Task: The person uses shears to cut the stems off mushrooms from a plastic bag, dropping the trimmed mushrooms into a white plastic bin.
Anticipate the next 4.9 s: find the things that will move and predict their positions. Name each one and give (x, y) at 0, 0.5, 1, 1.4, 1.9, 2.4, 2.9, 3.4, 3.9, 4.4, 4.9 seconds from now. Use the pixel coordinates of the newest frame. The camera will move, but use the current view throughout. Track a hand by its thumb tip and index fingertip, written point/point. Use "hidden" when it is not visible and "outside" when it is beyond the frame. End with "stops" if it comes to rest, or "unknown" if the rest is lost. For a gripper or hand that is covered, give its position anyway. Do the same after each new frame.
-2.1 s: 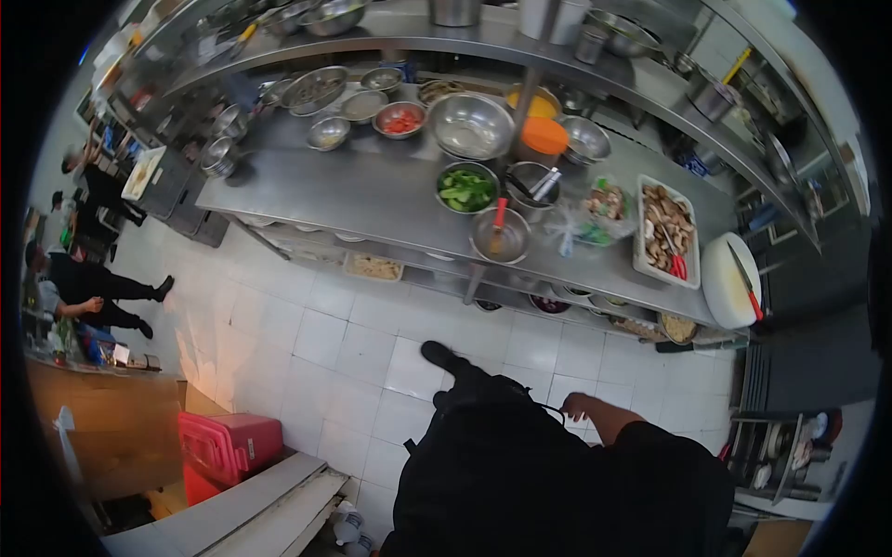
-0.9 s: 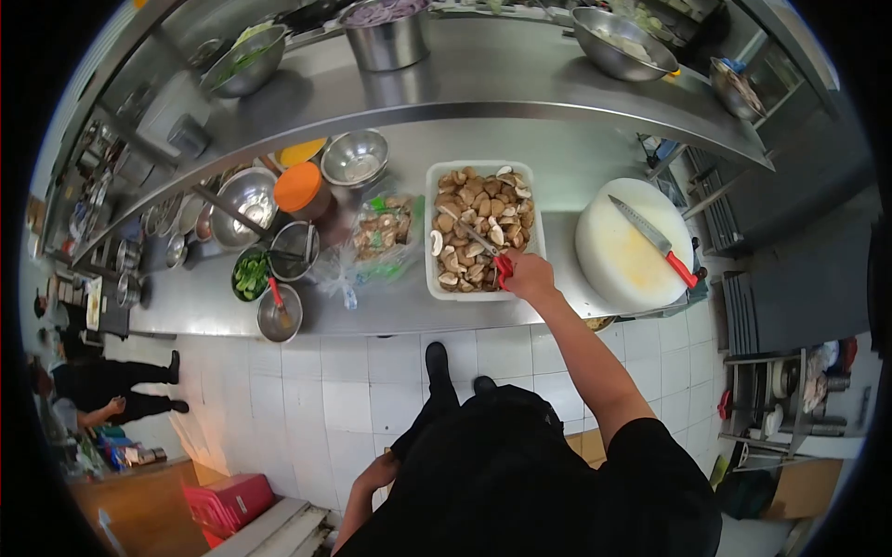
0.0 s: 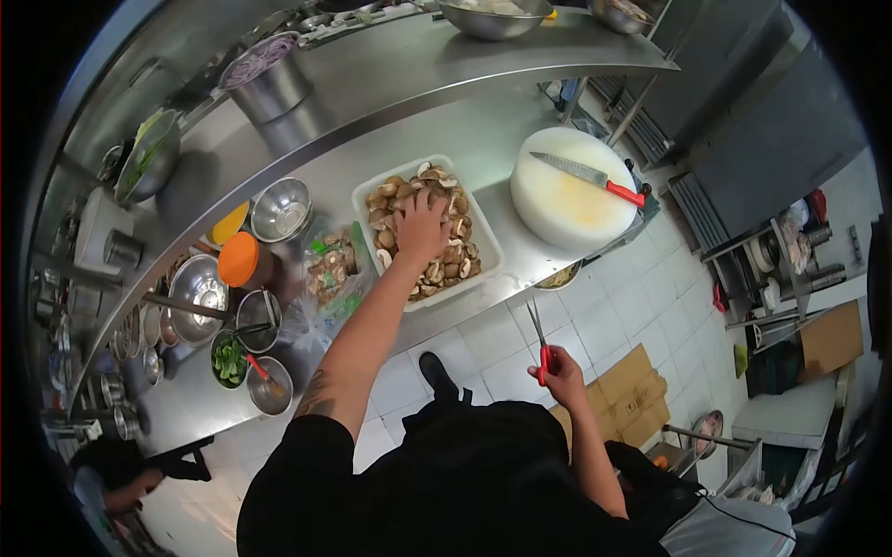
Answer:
red-handled shears: (542, 348) (591, 404) (602, 435) (590, 406) (585, 405) (584, 361) (582, 274) (566, 257) (563, 276) (549, 264) (527, 251)
cut mushroom piece: hidden hidden hidden hidden hidden hidden hidden (390, 187) (371, 172) (373, 191) hidden
left hand: (449, 227)/(446, 205) (477, 274)/(476, 244) (441, 255)/(417, 228) (445, 229)/(425, 196) (473, 244)/(467, 222) (460, 216)/(453, 192) (424, 220)/(404, 198) (383, 198)/(380, 188) (368, 181)/(370, 173) (369, 201)/(361, 187) (341, 273)/(325, 250)
right hand: (527, 370)/(546, 351) (583, 431)/(596, 412) (590, 451)/(601, 440) (577, 421)/(591, 410) (568, 418)/(584, 409) (568, 378)/(583, 365) (579, 295)/(585, 271) (571, 277)/(573, 252) (561, 296)/(567, 273) (549, 283)/(552, 261) (517, 272)/(518, 247)

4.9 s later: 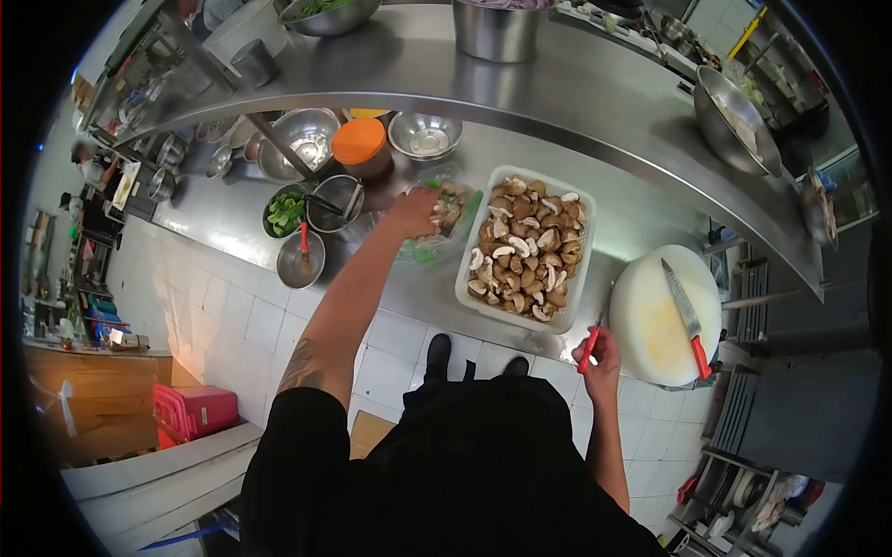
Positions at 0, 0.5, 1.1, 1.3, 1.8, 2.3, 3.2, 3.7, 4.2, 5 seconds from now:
red-handled shears: (592, 338) (584, 355) (536, 300) (531, 301) (538, 300) (648, 335) (499, 281) (548, 281) (548, 266) (582, 320)
mushroom bag with green ends: (440, 216) (437, 212) (504, 213) (504, 221) (504, 234) (506, 246) (504, 235) (518, 227) (532, 226) (529, 228)
left hand: (435, 225)/(437, 195) (404, 228)/(412, 209) (500, 216)/(488, 206) (501, 224)/(488, 215) (506, 246)/(491, 234) (501, 230)/(486, 196) (499, 221)/(496, 215) (512, 181)/(515, 174) (540, 195)/(553, 188) (541, 209)/(550, 208)
right hand: (571, 351)/(590, 332) (562, 370)/(584, 354) (580, 307)/(516, 319) (583, 300)/(511, 315) (587, 292)/(517, 309) (651, 337)/(628, 336) (500, 307)/(512, 261) (559, 306)/(564, 278) (556, 290)/(562, 248) (568, 343)/(582, 324)

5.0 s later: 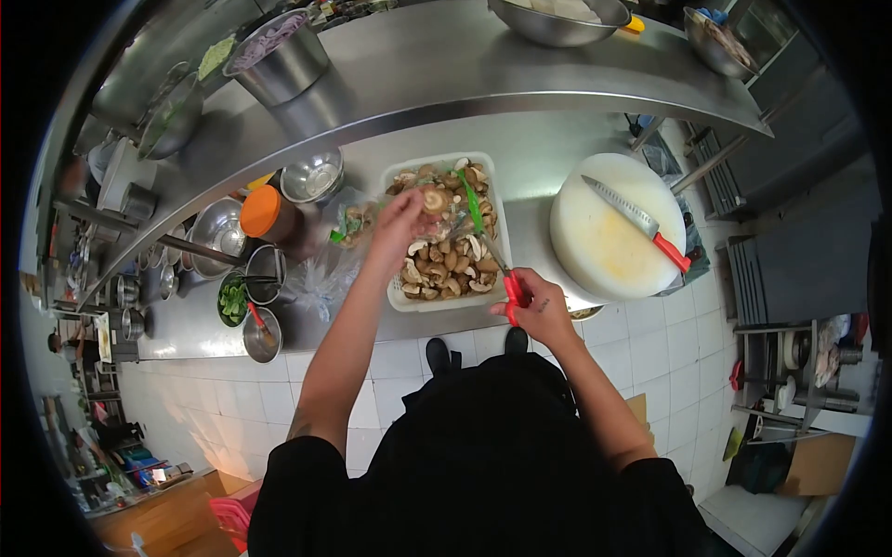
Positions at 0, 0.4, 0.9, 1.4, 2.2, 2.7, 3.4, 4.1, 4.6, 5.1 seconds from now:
red-handled shears: (507, 277) (484, 289) (456, 315) (367, 286) (387, 305) (361, 298) (366, 305) (420, 313) (466, 318) (502, 307)
shiitake mushroom: (433, 202) (434, 253) (406, 286) (339, 265) (352, 274) (328, 270) (321, 274) (387, 255) (431, 277) hidden
left hand: (417, 194)/(429, 187) (427, 247)/(435, 242) (399, 284)/(403, 274) (332, 261)/(338, 258) (341, 271)/(348, 266) (320, 263)/(328, 262) (322, 272)/(325, 268) (378, 260)/(373, 254) (423, 278)/(421, 273) (441, 198)/(442, 183)
right hand: (502, 306)/(509, 280) (482, 326)/(506, 301) (454, 344)/(474, 321) (372, 313)/(388, 300) (388, 332)/(405, 317) (362, 323)/(381, 312) (355, 331)/(380, 326) (406, 339)/(416, 319) (452, 342)/(465, 332) (484, 323)/(491, 307)

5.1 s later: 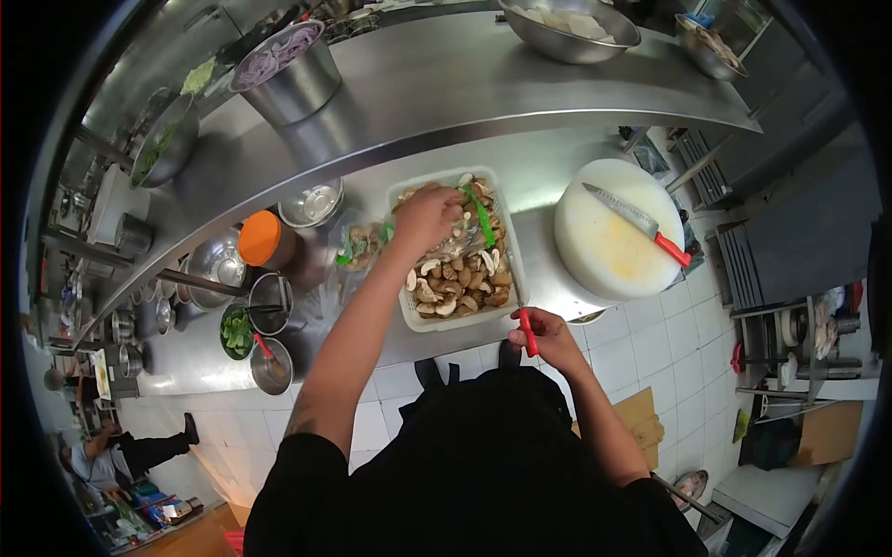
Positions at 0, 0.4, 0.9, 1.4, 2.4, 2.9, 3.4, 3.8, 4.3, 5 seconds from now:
red-handled shears: (524, 319) (509, 308) (513, 289) (519, 321) (478, 323) (445, 309) (387, 314) (384, 333) (434, 331) (488, 324)
shiitake mushroom: hidden (456, 220) (482, 270) (453, 288) (428, 297) (382, 285) (344, 293) (331, 297) (338, 291) (461, 289)
left hand: (455, 215)/(453, 200) (443, 215)/(441, 196) (473, 275)/(484, 254) (458, 292)/(460, 271) (425, 304)/(424, 289) (373, 293)/(377, 272) (335, 294)/(340, 286) (327, 297)/(331, 293) (345, 290)/(343, 286) (459, 282)/(455, 277)
right hand: (509, 337)/(512, 320) (496, 336)/(511, 320) (495, 290)/(499, 282) (505, 336)/(513, 323) (473, 328)/(473, 339) (446, 346)/(464, 318) (392, 349)/(411, 322) (370, 348)/(393, 344) (423, 356)/(443, 350) (472, 344)/(481, 332)

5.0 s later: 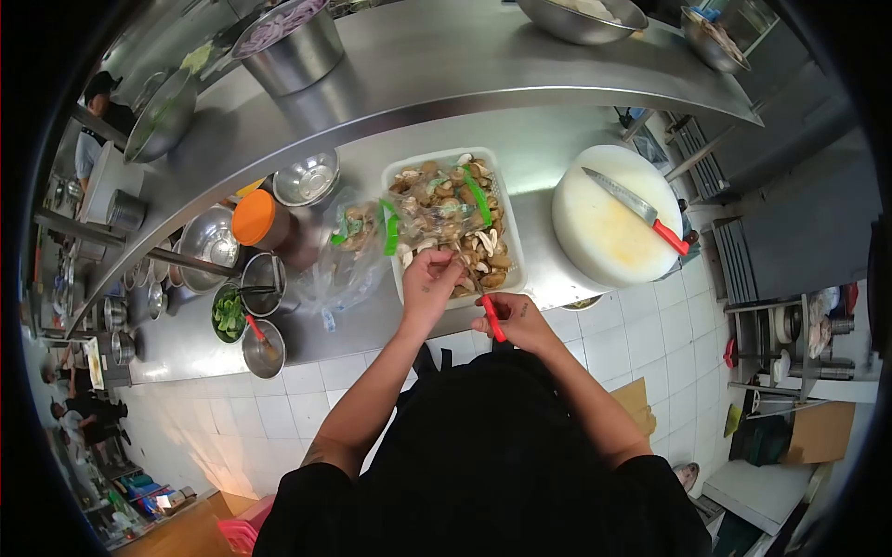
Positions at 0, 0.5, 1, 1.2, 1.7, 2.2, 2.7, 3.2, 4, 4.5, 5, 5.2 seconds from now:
red-handled shears: (486, 304) (515, 302) (482, 304) (452, 297) (381, 297) (386, 299) (462, 301) (520, 298) (506, 300) (510, 294) (439, 272) (419, 274)
shiitake mushroom: (440, 280) (440, 280) (419, 268) (393, 257) (338, 281) (329, 264) (436, 262) hidden hidden hidden hidden hidden
shiitake mushroom: hidden hidden hidden hidden hidden hidden hidden hidden hidden (445, 190) (374, 228) (352, 245)
left hand: (457, 261)/(453, 256) (425, 261)/(420, 253) (427, 275)/(418, 259) (378, 259)/(385, 253) (323, 274)/(335, 277) (321, 267)/(323, 262) (424, 269)/(419, 264) (441, 209)/(445, 202) (447, 194)/(443, 178) (445, 186)/(442, 171) (359, 238)/(362, 215) (341, 254)/(341, 231)
right hand: (470, 324)/(478, 312) (500, 326)/(505, 313) (474, 338)/(497, 321) (445, 333)/(468, 312) (384, 331)/(401, 303) (378, 324)/(397, 321) (449, 324)/(462, 319) (509, 325)/(510, 308) (490, 319)/(498, 302) (491, 309)/(501, 296) (434, 307)/(449, 271) (417, 309)/(430, 275)

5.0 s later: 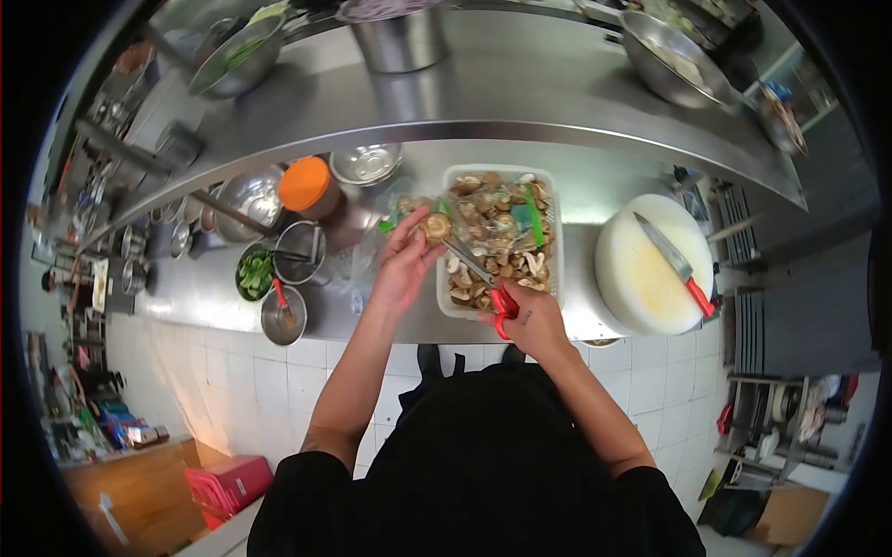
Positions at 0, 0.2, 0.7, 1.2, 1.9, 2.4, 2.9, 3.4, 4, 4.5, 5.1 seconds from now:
red-handled shears: (491, 284) (470, 282) (411, 296) (455, 309) (529, 335) (541, 335) (496, 273) (414, 295) (401, 285) (417, 291) (528, 323)
shiitake mushroom: (436, 227) (410, 237) (377, 267) (420, 253) (470, 283) hidden hidden hidden hidden hidden hidden
shiitake mushroom: hidden hidden hidden hidden hidden hidden (448, 226) (376, 263) (371, 262) (381, 238) hidden
left hand: (420, 232)/(426, 210) (398, 244)/(401, 221) (365, 264)/(372, 262) (405, 258)/(406, 244) (468, 277)/(469, 267) (510, 218)/(504, 212) (439, 222)/(441, 215) (368, 254)/(372, 259) (359, 253)/(366, 255) (374, 238)/(371, 238) (471, 271)/(471, 265)
right hand: (479, 317)/(499, 285) (461, 315)/(481, 285) (407, 326)/(432, 316) (442, 332)/(455, 323) (518, 358)/(523, 343) (526, 355)/(533, 337) (482, 309)/(511, 293) (406, 322)/(435, 317) (391, 288)/(402, 306) (407, 307)/(418, 313) (514, 341)/(520, 340)

